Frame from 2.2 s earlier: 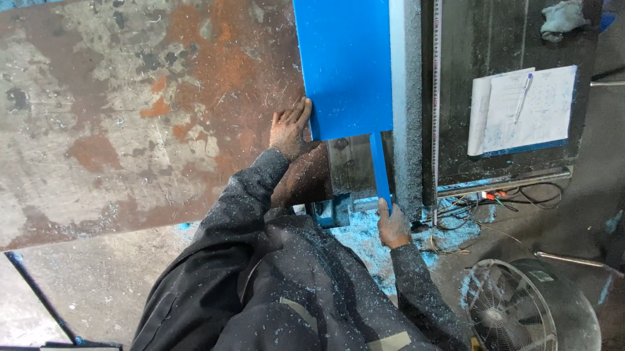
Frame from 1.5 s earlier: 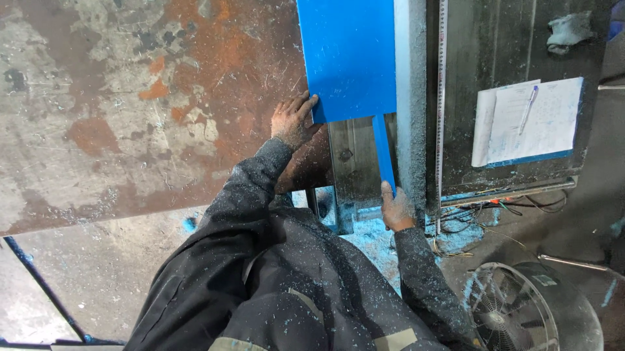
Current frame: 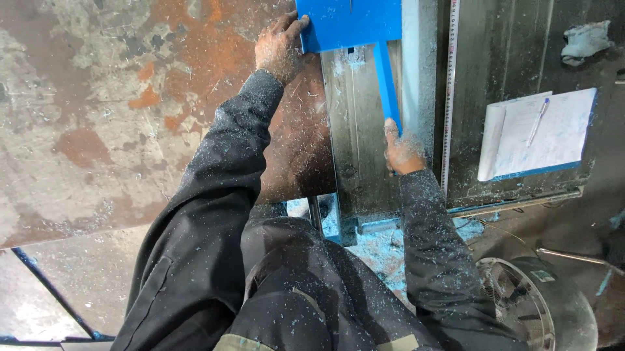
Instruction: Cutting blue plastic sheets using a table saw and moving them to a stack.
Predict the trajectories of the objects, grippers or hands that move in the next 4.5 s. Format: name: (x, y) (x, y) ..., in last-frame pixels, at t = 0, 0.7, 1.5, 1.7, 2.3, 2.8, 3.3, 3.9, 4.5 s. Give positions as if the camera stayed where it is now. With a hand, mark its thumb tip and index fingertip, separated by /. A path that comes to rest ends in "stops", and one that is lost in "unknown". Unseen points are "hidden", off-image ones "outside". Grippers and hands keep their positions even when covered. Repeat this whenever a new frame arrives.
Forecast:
blue plastic sheet: (350, 21) outside outside outside (286, 135) (306, 237) (352, 289) (370, 254) (387, 220)
blue plastic push stick: (388, 90) (385, 28) (461, 142) (455, 170) (410, 260) (404, 309) (451, 344) (431, 350) (439, 332)
left hand: (309, 56)/(304, 16) (299, 11)/outside (305, 26)/outside (314, 26)/outside (308, 233)/(269, 216) (316, 290)/(299, 273) (372, 339)/(354, 315) (376, 295)/(349, 274) (394, 267)/(371, 250)
right hand: (386, 123)/(389, 146) (388, 57)/(393, 88) (460, 168)/(437, 183) (454, 198)/(433, 204) (418, 296)/(404, 292) (404, 347)/(409, 338) outside (416, 350)/(405, 339) (426, 325)/(419, 317)

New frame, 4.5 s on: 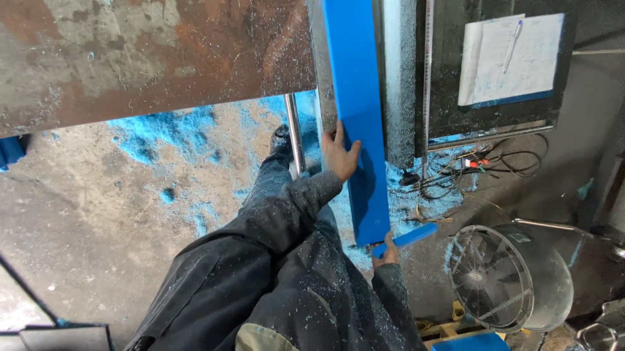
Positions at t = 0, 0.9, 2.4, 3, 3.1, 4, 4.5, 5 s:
blue plastic sheet: (356, 102) (363, 88) (360, 68) (359, 69) (360, 70) (362, 70) (358, 74) (363, 75)
blue plastic push stick: (404, 240) (395, 206) (390, 198) (390, 194) (391, 193) (387, 184) (385, 179) (389, 233)
left hand: (358, 140)/(336, 117) (360, 109)/(342, 72) (367, 94)/(370, 46) (366, 86)/(367, 39) (366, 84)/(366, 37) (359, 156)/(356, 121) (353, 174)/(358, 138) (351, 171)/(361, 133)
right hand: (391, 230)/(386, 229) (381, 198)/(378, 196) (379, 196)/(372, 194) (384, 193)/(376, 190) (384, 192)/(375, 189) (386, 181)/(379, 178) (385, 179)/(375, 174) (389, 243)/(375, 253)

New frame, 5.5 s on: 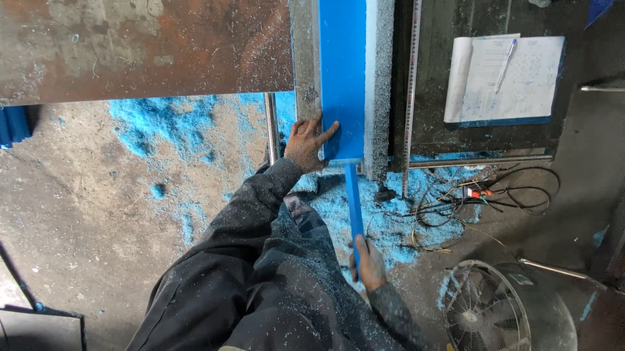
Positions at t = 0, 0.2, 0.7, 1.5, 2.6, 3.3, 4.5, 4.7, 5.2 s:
blue plastic sheet: (342, 74) (343, 75) (343, 69) (345, 60) (339, 44) (344, 32) outside outside outside
blue plastic push stick: (355, 214) (357, 203) (355, 200) (358, 164) (354, 151) (356, 128) (364, 91) (367, 85) (371, 51)
left hand: (325, 164)/(338, 123) (326, 159)/(338, 118) (325, 158)/(338, 113) (330, 121)/(326, 97) (289, 200)/(280, 189) (260, 222)/(253, 221) (257, 213)/(252, 212) (257, 212)/(251, 211) (254, 207)/(250, 207)
right hand: (359, 236)/(350, 247) (361, 228)/(354, 236) (357, 220)/(350, 230) (359, 192)/(353, 203) (354, 172)/(348, 185) (353, 148)/(350, 163) (362, 105)/(359, 121) (364, 96)/(360, 115) (370, 63)/(366, 86)

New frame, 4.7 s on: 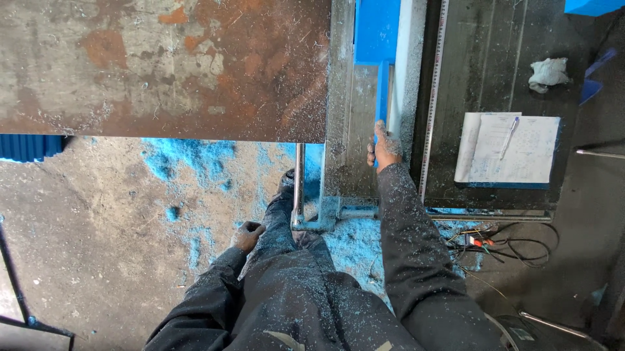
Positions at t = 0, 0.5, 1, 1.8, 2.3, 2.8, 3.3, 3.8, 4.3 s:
blue plastic sheet: (377, 30) (382, 8) outside hidden hidden hidden hidden hidden hidden
blue plastic push stick: (381, 112) (386, 84) (396, 60) (407, 99) (474, 236) (420, 164) (400, 120) stops
left hand: (265, 226)/(260, 226) (264, 221)/(259, 222) (264, 215)/(260, 216) (270, 251)/(263, 248) (327, 244)/(317, 239) (403, 249)/(392, 243) (460, 227)/(473, 200) (464, 228)/(491, 201) (457, 211)/(483, 185)
right hand: (378, 121)/(373, 138) (385, 94)/(380, 114) (396, 68)/(390, 89) (408, 117)/(390, 136) (438, 236)/(433, 237) (405, 188)/(408, 184) (518, 186)/(520, 191) (506, 144)/(508, 149) (465, 186)/(468, 188)

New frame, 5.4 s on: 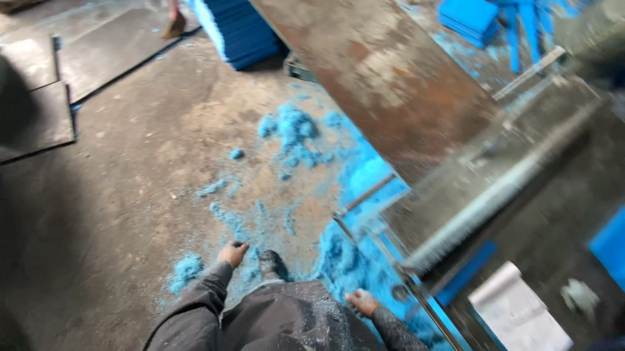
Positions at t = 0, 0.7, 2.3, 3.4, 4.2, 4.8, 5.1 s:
left hand: (250, 243)/(245, 245) (274, 165)/(270, 176) outside/(358, 6) outside outside stops
right hand: (344, 293)/(349, 300) (363, 135)/(360, 140) (376, 47)/(363, 56) (388, 35)/(378, 44) (389, 43)/(378, 43) (395, 37)/(385, 41) (396, 35)/(386, 40)

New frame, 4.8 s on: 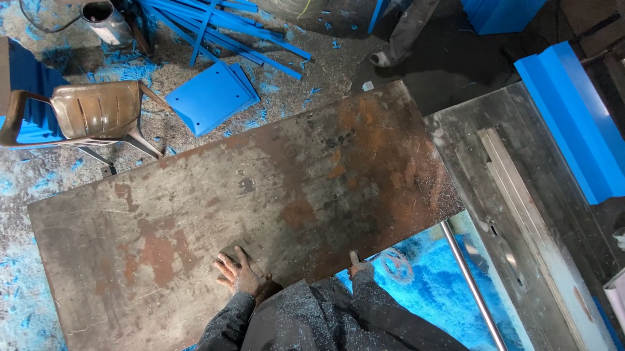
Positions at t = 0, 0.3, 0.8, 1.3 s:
left hand: (257, 271)/(236, 245) (264, 273)/(236, 245) (273, 272)/(238, 244) (268, 269)/(240, 243)

